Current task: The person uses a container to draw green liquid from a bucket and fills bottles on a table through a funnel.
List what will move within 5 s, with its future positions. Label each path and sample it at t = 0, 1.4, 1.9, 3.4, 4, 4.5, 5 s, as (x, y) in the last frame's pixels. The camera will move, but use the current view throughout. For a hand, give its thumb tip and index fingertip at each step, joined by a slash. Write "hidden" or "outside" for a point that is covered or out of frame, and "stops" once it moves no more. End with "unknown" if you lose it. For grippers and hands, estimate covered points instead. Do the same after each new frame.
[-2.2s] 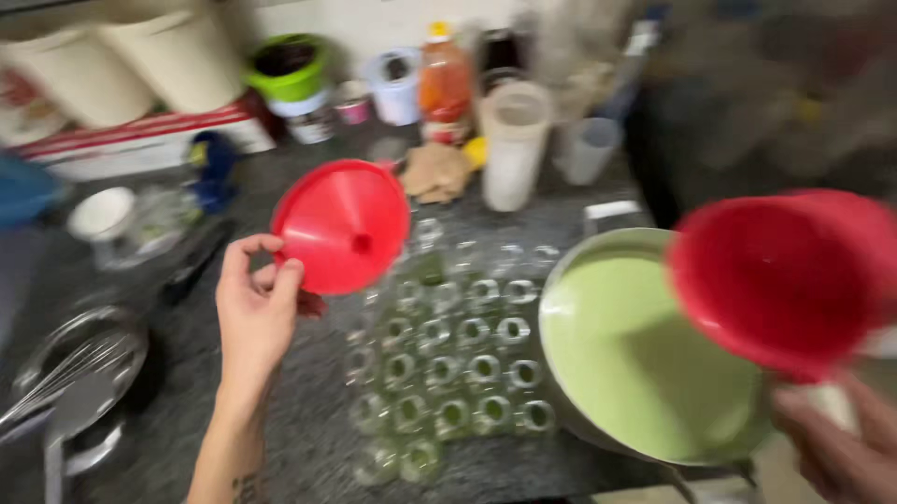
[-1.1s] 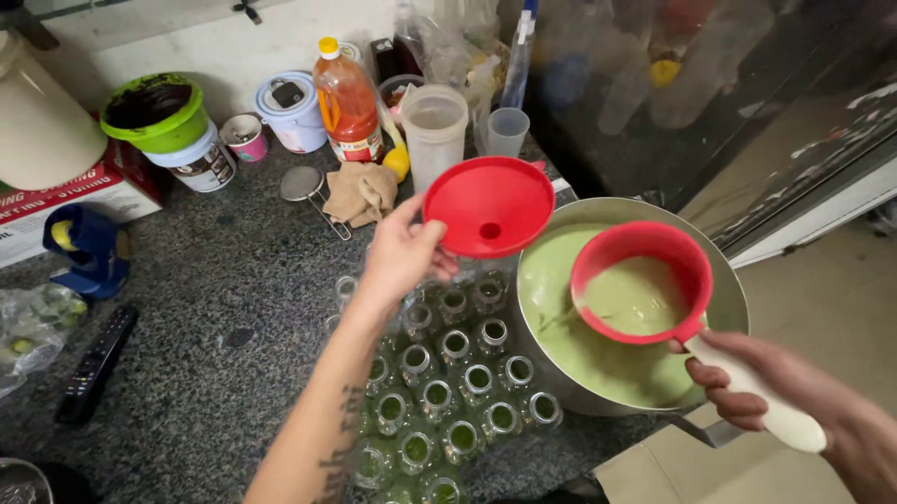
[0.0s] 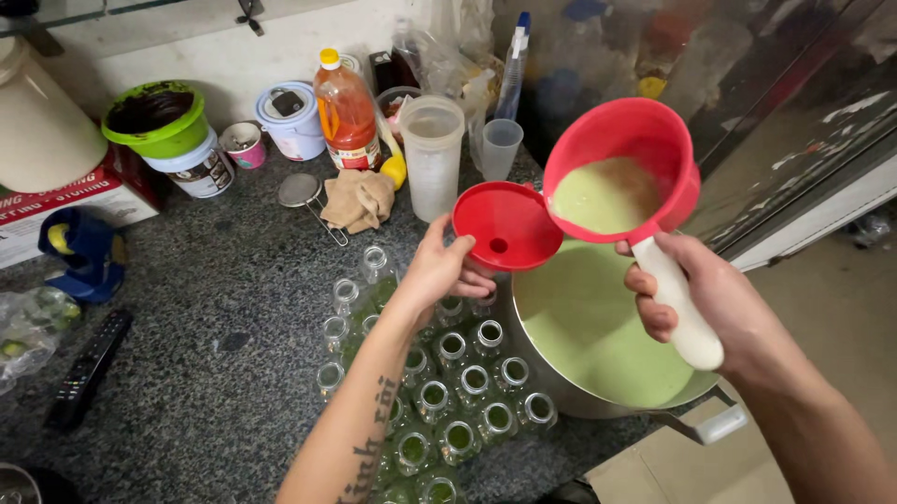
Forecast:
red scoop with white handle: (624, 175) (591, 156) (590, 149) (587, 155) (593, 146) (593, 140) (590, 136)
left hand: (468, 242)/(455, 214) (467, 237)/(444, 211) (471, 235)/(446, 218) (468, 240)/(447, 225) (437, 223)/(419, 216) (427, 216)/(418, 212) (425, 215)/(416, 211)
right hand: (660, 238)/(628, 250) (623, 211)/(601, 231) (615, 206)/(600, 234) (609, 214)/(594, 235) (615, 204)/(606, 228) (618, 202)/(602, 223) (615, 198)/(597, 217)

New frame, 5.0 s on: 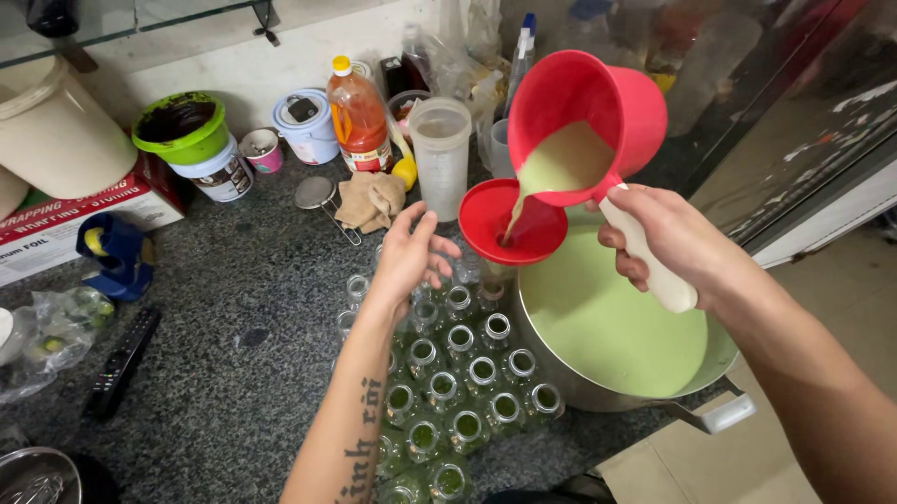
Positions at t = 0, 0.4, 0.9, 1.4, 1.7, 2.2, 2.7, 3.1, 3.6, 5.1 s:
red plastic funnel: (513, 223) (513, 223) (513, 223) (513, 223) (513, 223) (513, 223) (513, 223) (513, 223) (513, 223) (511, 202)
red scoop with white handle: (586, 132) (584, 128) (584, 127) (585, 123) (584, 123) (580, 121) (576, 122) (576, 122) (575, 124) (677, 137)
left hand: (431, 213)/(424, 210) (430, 211)/(423, 209) (431, 213)/(427, 210) (432, 216)/(429, 204) (437, 217)/(436, 206) (434, 216)/(436, 205) (432, 215)/(435, 204) (435, 217)/(437, 205) (438, 219)/(435, 206) (462, 229)/(447, 197)
right hand: (611, 191)/(595, 210) (609, 189)/(594, 211) (609, 190)/(598, 211) (610, 186)/(604, 208) (610, 184)/(605, 208) (609, 185)/(603, 208) (604, 186)/(601, 210) (605, 186)/(599, 210) (603, 188)/(606, 213) (714, 195)/(679, 215)

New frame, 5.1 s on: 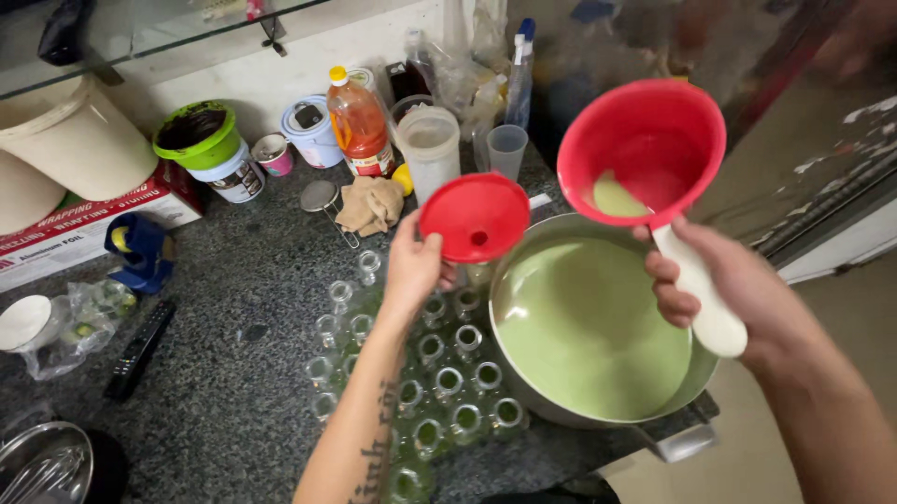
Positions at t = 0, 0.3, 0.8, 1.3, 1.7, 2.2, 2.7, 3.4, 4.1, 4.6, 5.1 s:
red plastic funnel: (474, 218) (528, 162) (530, 239) (453, 265) (462, 277) (459, 281) (463, 282) stops
red scoop with white handle: (642, 157) (639, 200) (619, 245) (593, 274) (586, 302) (619, 263) (607, 212) (544, 206) (533, 197) (531, 193) (530, 190)
left hand: (434, 241)/(425, 208) (470, 205)/(466, 170) (469, 280)/(468, 235) (407, 286)/(409, 250) (423, 290)/(414, 254) (424, 298)/(409, 261) (417, 285)/(399, 247) (421, 283)/(415, 253) (419, 281)/(418, 254) (418, 281)/(416, 254) (407, 275)/(398, 252)
right hand: (678, 218)/(644, 237) (680, 257)/(648, 273) (651, 300)/(642, 322) (614, 338)/(642, 351) (612, 340)/(598, 361) (671, 312)/(647, 326) (669, 278)/(634, 292) (605, 269)/(579, 284) (589, 257)/(580, 280) (588, 255)/(574, 274) (588, 253)/(581, 270)

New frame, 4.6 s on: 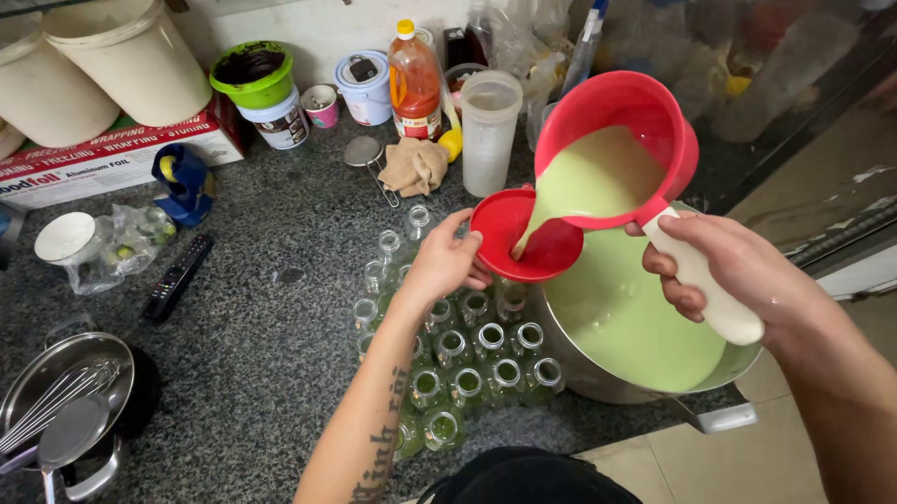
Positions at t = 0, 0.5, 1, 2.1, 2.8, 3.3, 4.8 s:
red scoop with white handle: (617, 154) (617, 150) (617, 146) (607, 142) (605, 146) (597, 150) (591, 146)
left hand: (480, 234)/(475, 210) (469, 227)/(457, 207) (461, 223)/(450, 208) (459, 223)/(449, 210) (458, 227)/(448, 213) (453, 233)/(443, 217) (454, 234)/(445, 220)
right hand: (666, 220)/(647, 238) (667, 218)/(657, 235) (666, 214)/(660, 234) (655, 208)/(649, 229) (652, 210)/(649, 233) (645, 216)/(639, 237) (641, 210)/(637, 236)

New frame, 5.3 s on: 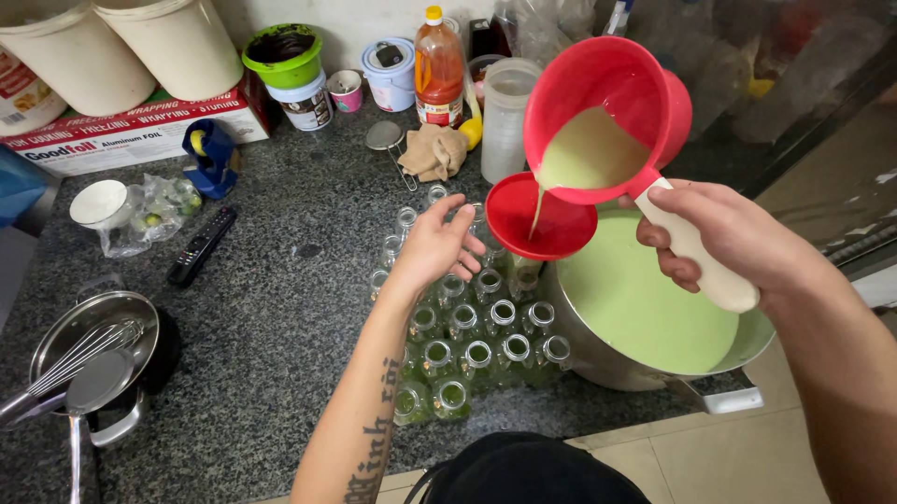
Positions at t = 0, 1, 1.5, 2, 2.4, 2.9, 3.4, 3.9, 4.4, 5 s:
red plastic funnel: (541, 217) (541, 217) (536, 204) (526, 194) (529, 244) (535, 252) (538, 252) (539, 253) (540, 254) (541, 265)
red scoop with white handle: (607, 123) (620, 108) (693, 131) (720, 141) (672, 153) (626, 164) (625, 165) (622, 157) (610, 161) (571, 191)
left hand: (472, 207)/(464, 196) (489, 206)/(471, 189) (489, 212)/(492, 178) (482, 223)/(474, 185) (488, 266)/(475, 233) (501, 261)/(480, 235) (503, 266)/(476, 237) (500, 266)/(469, 240) (491, 264)/(459, 241) (490, 261)/(460, 244)
right hand: (654, 188)/(645, 212) (681, 179)/(654, 199) (738, 208)/(689, 222) (785, 211)/(736, 231) (742, 213)/(703, 235) (677, 222)/(674, 246) (669, 226)/(672, 251) (665, 226)/(682, 253) (659, 236)/(677, 262) (641, 283)/(649, 286)

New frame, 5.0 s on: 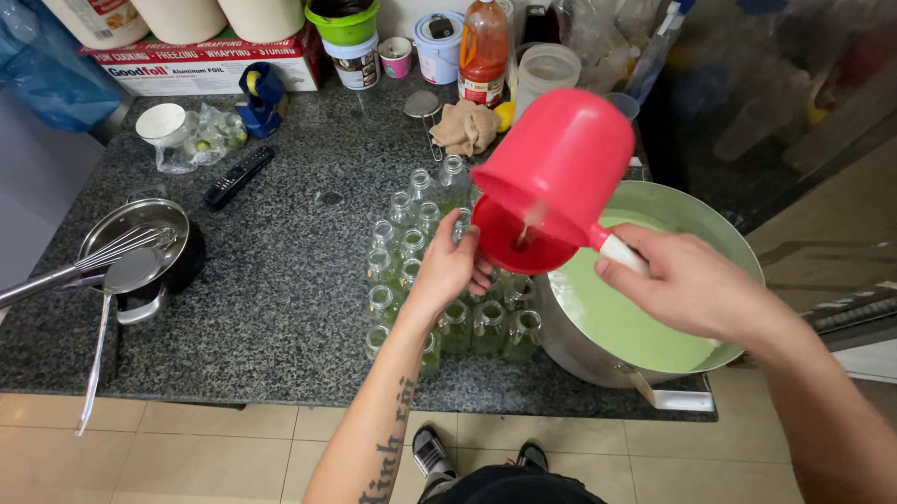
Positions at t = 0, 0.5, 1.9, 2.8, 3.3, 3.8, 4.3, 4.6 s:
red scoop with white handle: (556, 168) (679, 162) (696, 178) (617, 158) (605, 152) stops
left hand: (475, 225)/(456, 208) (479, 226)/(455, 206) (488, 246)/(470, 208) (480, 229)/(453, 209) (472, 228)/(446, 210) stops
right hand: (603, 265)/(615, 273) (713, 228)/(689, 247) (741, 246)/(712, 256) (658, 228)/(644, 244) (648, 223)/(638, 241) (646, 221)/(638, 240) stops

